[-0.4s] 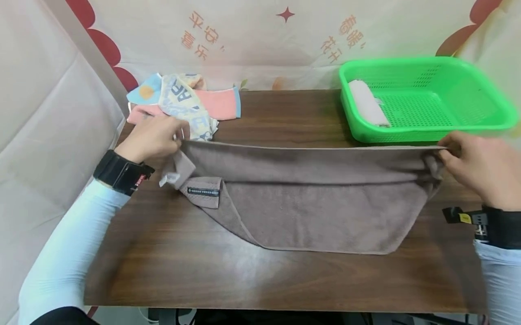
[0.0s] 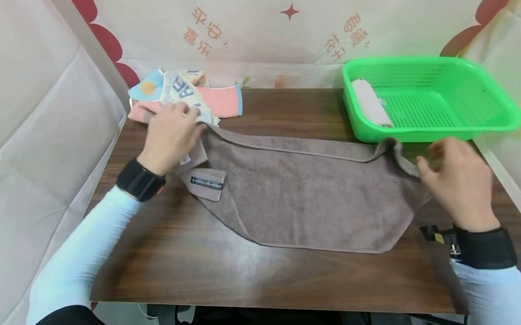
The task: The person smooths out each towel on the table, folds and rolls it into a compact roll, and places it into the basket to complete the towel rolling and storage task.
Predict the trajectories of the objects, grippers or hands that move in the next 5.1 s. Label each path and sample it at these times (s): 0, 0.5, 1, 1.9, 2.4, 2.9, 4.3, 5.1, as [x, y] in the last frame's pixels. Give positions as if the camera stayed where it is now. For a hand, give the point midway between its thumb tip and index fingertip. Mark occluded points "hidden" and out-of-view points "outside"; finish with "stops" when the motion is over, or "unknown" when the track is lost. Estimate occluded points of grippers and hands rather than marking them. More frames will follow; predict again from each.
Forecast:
gray-brown towel: [305, 193] [303, 191] [297, 193] [293, 191] [298, 193] [300, 193] [298, 204] [306, 190]
left hand: [210, 125] [218, 189] [199, 193] [176, 119] [173, 125] [198, 147] [187, 134] [171, 114]
right hand: [431, 157] [372, 184] [373, 188] [431, 176] [450, 166] unknown

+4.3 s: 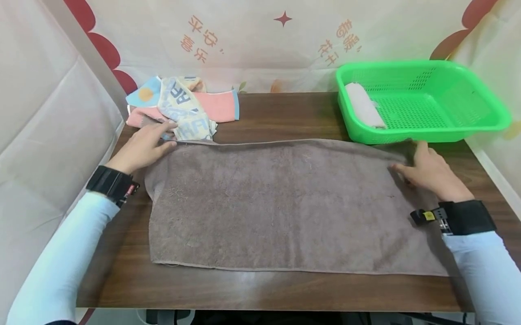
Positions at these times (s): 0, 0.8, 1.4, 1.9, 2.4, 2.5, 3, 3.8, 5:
gray-brown towel: [295, 206] [302, 191] [303, 182] [303, 181] [303, 187] [303, 190] [298, 196] [296, 196] [365, 189]
left hand: [184, 138] [168, 118] [162, 106] [150, 114] [150, 179] [150, 190] [152, 208] [172, 166] [224, 164]
right hand: [413, 151] [460, 132] [475, 120] [485, 126] unknown

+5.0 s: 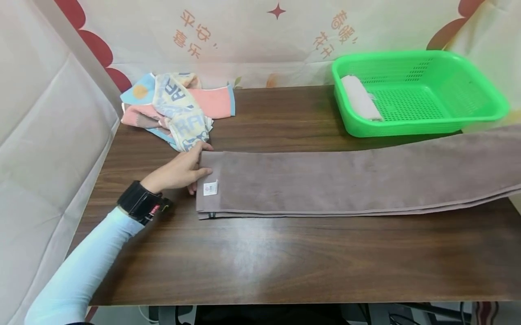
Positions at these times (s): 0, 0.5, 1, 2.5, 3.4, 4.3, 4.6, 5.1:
gray-brown towel: [362, 182] [375, 179] [318, 180] [283, 195] [291, 176] [285, 139] stops
left hand: [221, 161] [229, 160] [223, 165] [230, 175] [280, 125] [283, 185] [277, 186] [281, 169]

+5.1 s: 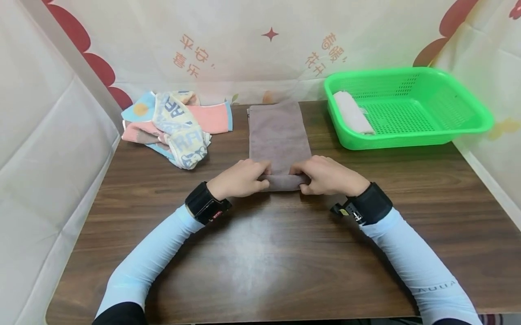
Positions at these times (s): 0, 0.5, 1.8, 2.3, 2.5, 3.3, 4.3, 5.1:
gray-brown towel: [279, 150] [279, 148] [276, 154] [273, 155] [271, 156] [274, 159] [278, 167] [275, 169]
right hand: [306, 183] [304, 172] [297, 173] [293, 175] [292, 181] [290, 172] [292, 169] [291, 168]

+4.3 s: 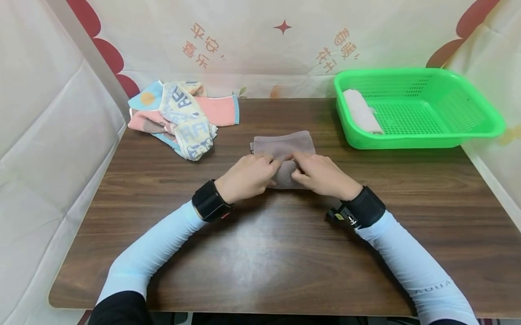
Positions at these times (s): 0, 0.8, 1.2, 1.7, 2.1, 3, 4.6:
gray-brown towel: [284, 163] [282, 165] [283, 167] [283, 173] [281, 179] [296, 185] [395, 97]
left hand: [284, 176] [284, 169] [278, 172] [282, 176] [277, 181] [281, 161] [298, 166]
right hand: [298, 166] [298, 165] [297, 167] [295, 168] [293, 182] [294, 173] [406, 97]

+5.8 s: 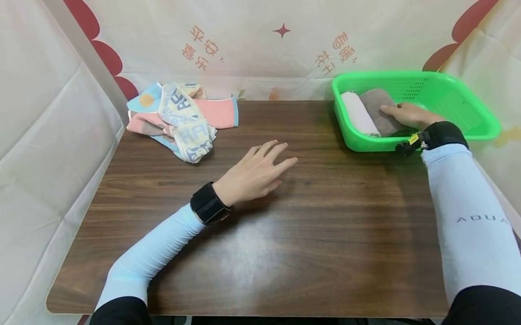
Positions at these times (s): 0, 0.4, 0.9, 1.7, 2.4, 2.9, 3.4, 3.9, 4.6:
cream towel with blue RABBIT lettering: [186, 121] [186, 121] [186, 121] [188, 123] [192, 100] [274, 146] [287, 187] [290, 181] [308, 198]
left hand: [296, 171] [280, 172] [264, 153] [188, 114] [193, 51] [272, 96] [286, 150] [256, 176] [243, 176]
right hand: [399, 104] [372, 104] [311, 164] [310, 167] [311, 168] [314, 140] [317, 156] [324, 147] [375, 168]

